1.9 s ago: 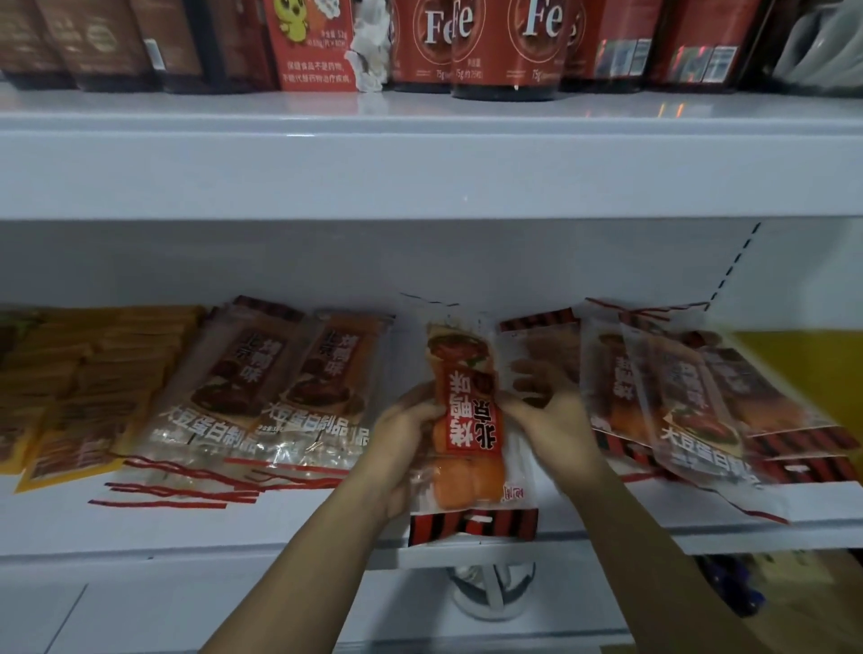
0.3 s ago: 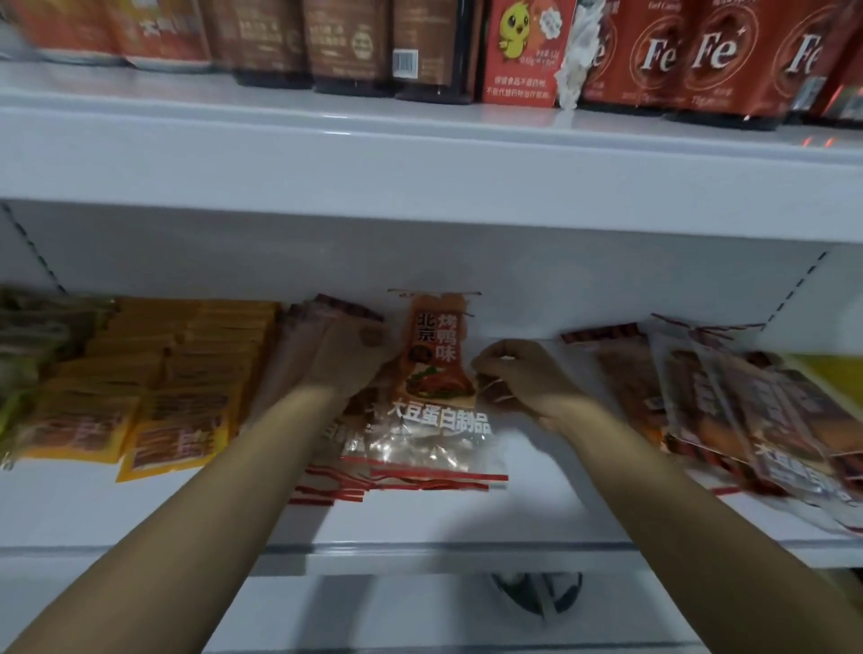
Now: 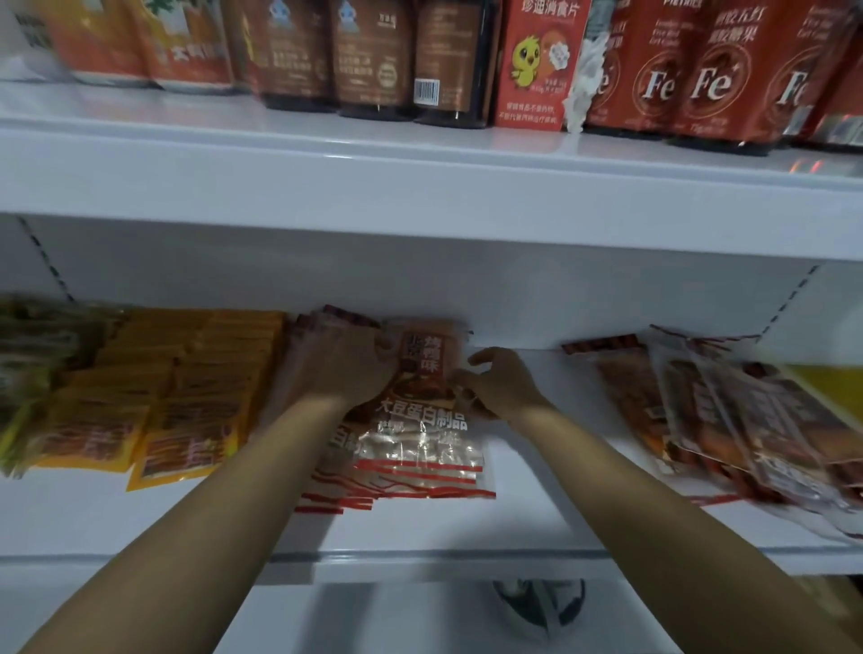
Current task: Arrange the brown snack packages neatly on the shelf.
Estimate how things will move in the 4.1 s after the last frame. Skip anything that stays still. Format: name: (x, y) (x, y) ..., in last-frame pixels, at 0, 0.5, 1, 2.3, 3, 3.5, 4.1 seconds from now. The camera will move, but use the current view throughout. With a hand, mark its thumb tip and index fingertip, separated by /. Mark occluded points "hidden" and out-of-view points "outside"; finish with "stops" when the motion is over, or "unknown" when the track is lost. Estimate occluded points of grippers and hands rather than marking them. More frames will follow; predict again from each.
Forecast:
brown snack package: (426, 398) (436, 414) (441, 407) stops
brown snack package: (694, 407) (694, 407) (694, 406) (562, 415) (386, 374) (335, 389) (332, 385)
left hand: (397, 347)/(393, 350) (460, 364)/(466, 360) (641, 411)/(641, 425) (502, 330)/(500, 336) (336, 360)/(340, 347) (315, 320)/(303, 348) (521, 369)/(512, 356)
right hand: (450, 375)/(469, 362) (503, 379)/(513, 369) (699, 401)/(729, 390) (569, 352)/(572, 361) (424, 353)/(423, 350) (391, 352)/(390, 340) (613, 432)/(637, 391)

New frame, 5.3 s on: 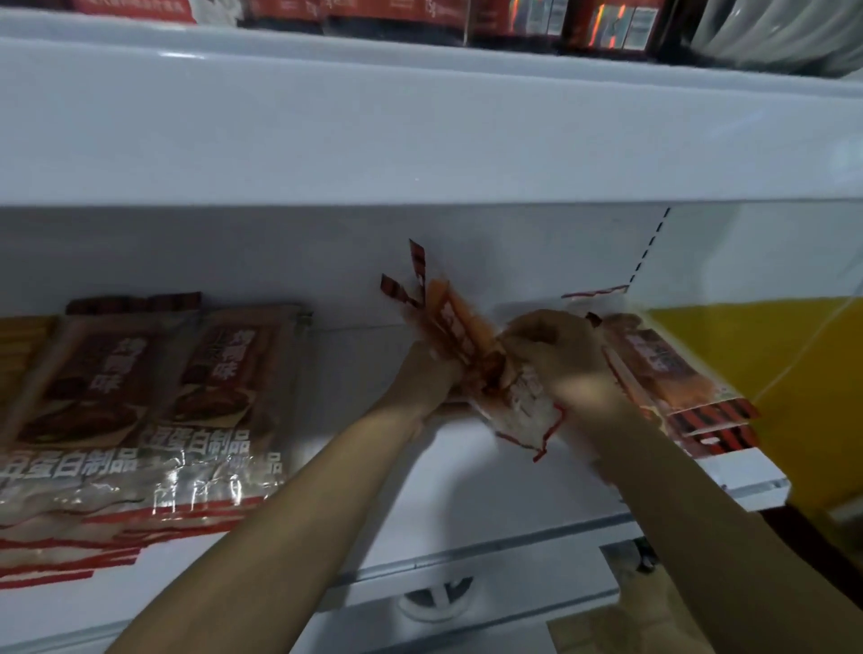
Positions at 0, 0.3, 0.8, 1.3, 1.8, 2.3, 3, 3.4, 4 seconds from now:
brown snack package: (442, 348) (429, 384) (352, 382) (232, 415) (138, 430) (202, 392) (211, 394) (217, 401) (217, 401)
brown snack package: (483, 353) (495, 343) (455, 337) (423, 401) (401, 407) (401, 407) (401, 407) (445, 382) (468, 398)
left hand: (475, 365)/(483, 363) (415, 384)/(437, 368) (317, 390)/(335, 374) (210, 425)/(240, 386) (49, 298)/(182, 337) (131, 350)/(152, 362) (150, 341)/(135, 368) (313, 374)/(314, 381) (444, 385)/(446, 383)
right hand: (509, 342)/(506, 336) (534, 329)/(532, 323) (451, 318)/(446, 321) (355, 332)/(330, 354) (133, 342)/(165, 308) (243, 354)/(261, 323) (259, 354)/(276, 341) (447, 389)/(452, 385) (471, 386)/(493, 359)

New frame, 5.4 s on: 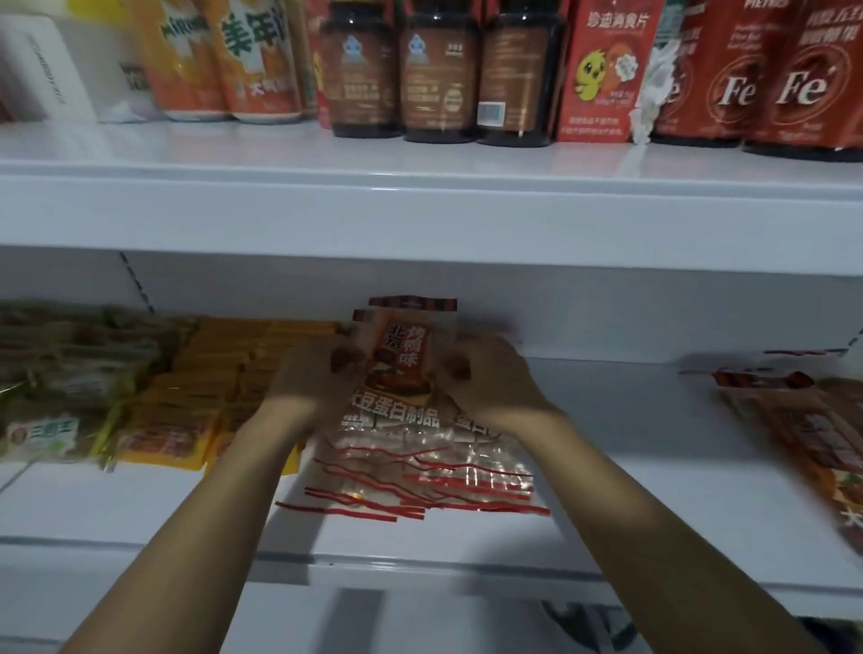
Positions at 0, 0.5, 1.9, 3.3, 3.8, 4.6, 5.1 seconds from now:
brown snack package: (401, 378) (388, 395) hidden (397, 385) stops
brown snack package: hidden hidden (746, 445) (505, 368) (473, 382) stops
brown snack package: hidden hidden outside (788, 431) (788, 431) (781, 426) (804, 433)
left hand: (357, 361)/(364, 358) (366, 344)/(368, 344) (738, 437)/(674, 397) (473, 333)/(458, 344) (438, 359)/(428, 362) (699, 415)/(698, 411) (784, 427)/(746, 401)
right hand: (440, 366)/(444, 388) (452, 373)/(448, 375) outside (542, 348)/(539, 346) (513, 367)/(511, 367) (746, 404)/(751, 415) (800, 430)/(817, 395)

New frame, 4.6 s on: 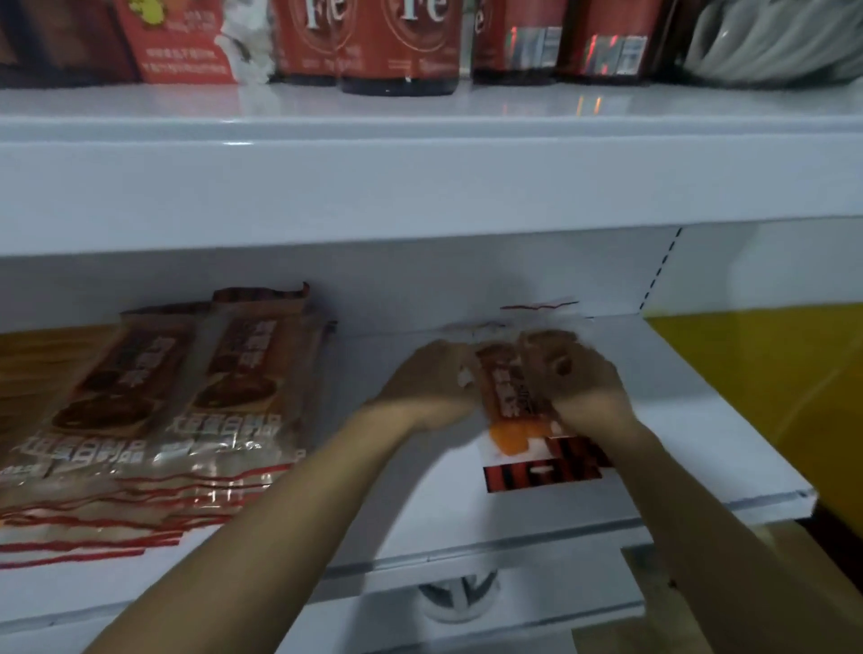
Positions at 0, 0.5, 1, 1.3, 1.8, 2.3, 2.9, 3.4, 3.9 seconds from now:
brown snack package: (560, 378) (581, 381) (539, 385) (500, 425) (463, 346) (275, 361) (95, 383) (104, 379) (104, 379)
brown snack package: (510, 398) (503, 404) (545, 450) (545, 450) (545, 450) (545, 450) (545, 450) (545, 450) (509, 403)
left hand: (472, 382)/(478, 376) (557, 379)/(534, 357) (515, 348)/(507, 345) (533, 359)/(524, 362) (356, 343)/(352, 352) (215, 342)/(220, 367) (51, 342)/(28, 405) (228, 358)/(219, 359) (486, 387)/(466, 390)
right hand: (534, 360)/(546, 369) (579, 379)/(598, 342) (561, 347)/(564, 310) (528, 332)/(497, 318) (501, 327)/(490, 327) (338, 357)/(340, 320) (134, 380)/(124, 383) (300, 347)/(311, 340) (539, 398)/(560, 386)

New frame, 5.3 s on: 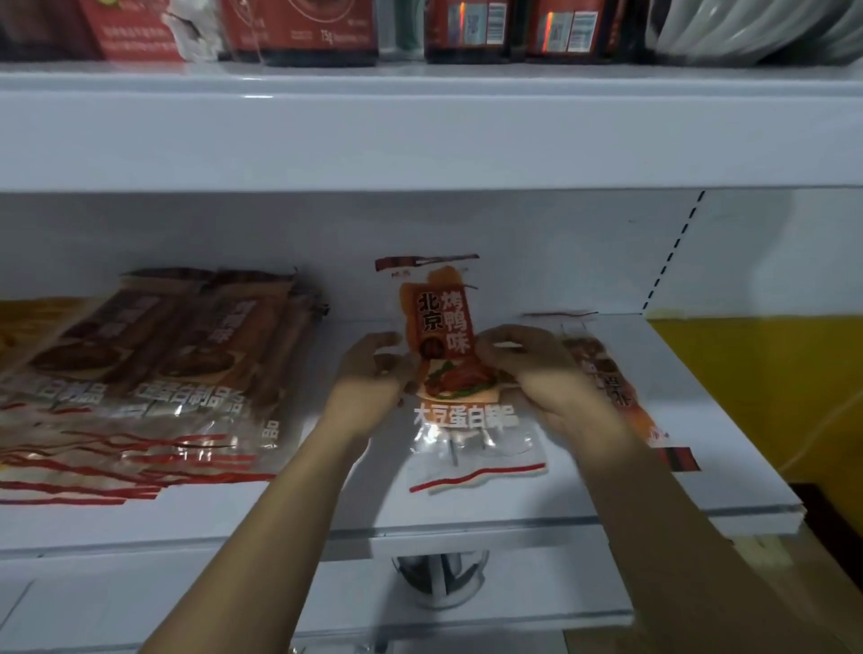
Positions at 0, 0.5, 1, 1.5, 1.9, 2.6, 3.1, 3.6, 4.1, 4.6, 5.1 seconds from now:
brown snack package: (453, 367) (283, 341) (192, 335) (199, 357) stops
brown snack package: (610, 384) (610, 384) (610, 384) (610, 384) (669, 392) (487, 424) (479, 411) (439, 369) (243, 347) (110, 341) (103, 346)
left hand: (413, 351)/(400, 339) (236, 300)/(230, 291) (145, 306)/(155, 316) (404, 350)/(416, 341) (490, 414)/(494, 403) (472, 387)/(457, 344) (446, 393)/(420, 370) (387, 343)/(388, 323) (178, 303)/(172, 304) (48, 304)/(60, 302) (28, 318)/(65, 298)
right hand: (480, 349)/(474, 349) (324, 319)/(340, 303) (245, 311)/(243, 306) (492, 379)/(504, 363) (606, 397)/(638, 371) (535, 388)/(519, 391) (508, 383)/(506, 372) (477, 365)/(474, 349) (295, 308)/(283, 299) (130, 304)/(124, 307) (118, 315)/(120, 293)

